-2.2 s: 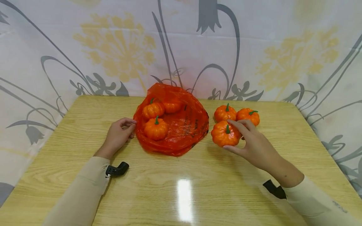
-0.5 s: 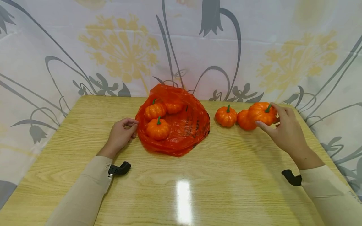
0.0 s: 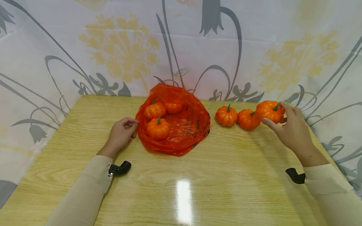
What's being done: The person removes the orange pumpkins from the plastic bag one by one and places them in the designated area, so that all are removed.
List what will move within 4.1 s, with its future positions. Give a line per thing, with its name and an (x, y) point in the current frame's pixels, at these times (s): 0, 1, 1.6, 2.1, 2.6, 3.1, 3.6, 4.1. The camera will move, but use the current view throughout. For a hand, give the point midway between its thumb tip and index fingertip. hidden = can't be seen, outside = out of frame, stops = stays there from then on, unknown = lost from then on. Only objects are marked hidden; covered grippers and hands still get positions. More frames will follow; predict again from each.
right hand: (272, 111) (279, 111) (276, 114) (274, 115) (274, 116) (277, 110) (261, 107) (230, 116)

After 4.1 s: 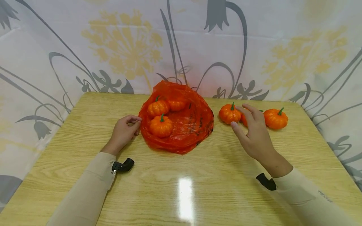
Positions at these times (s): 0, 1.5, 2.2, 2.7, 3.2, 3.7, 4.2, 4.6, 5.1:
right hand: (234, 115) (186, 122) (173, 118) (167, 117) (165, 119) (165, 122) stops

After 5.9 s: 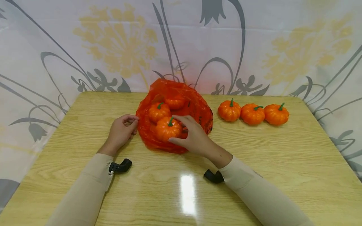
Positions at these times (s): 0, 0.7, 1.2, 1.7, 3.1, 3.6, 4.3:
small orange pumpkin: (169, 129) (182, 133) (194, 132) (207, 130) (230, 129) stops
right hand: (172, 128) (185, 132) (198, 131) (210, 129) (232, 126) stops

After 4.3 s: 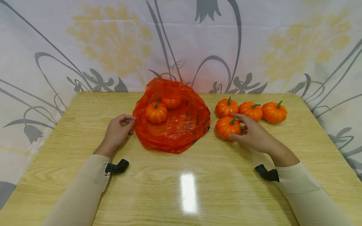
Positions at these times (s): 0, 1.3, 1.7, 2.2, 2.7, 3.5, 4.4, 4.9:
right hand: (231, 124) (225, 118) (218, 118) (212, 118) (208, 118) (190, 116) (176, 113) (171, 116)

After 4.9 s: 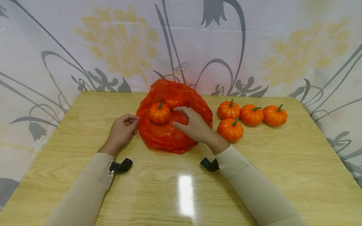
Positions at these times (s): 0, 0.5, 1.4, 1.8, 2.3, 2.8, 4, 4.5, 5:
small orange pumpkin: (159, 114) (159, 114) (159, 113) (160, 113) (158, 113) (159, 114) (167, 122) (175, 114) (188, 111)
right hand: (175, 117) (170, 114) (168, 109) (167, 110) (163, 111) (163, 112) (170, 119) (180, 113) (192, 111)

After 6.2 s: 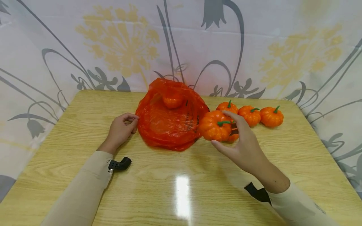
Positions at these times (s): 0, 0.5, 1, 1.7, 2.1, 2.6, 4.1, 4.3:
small orange pumpkin: (215, 127) (233, 128) (245, 123) (255, 121) (257, 122) (256, 125) (254, 132) (254, 132)
right hand: (220, 127) (235, 127) (246, 123) (256, 119) (258, 119) (258, 123) (256, 129) (256, 129)

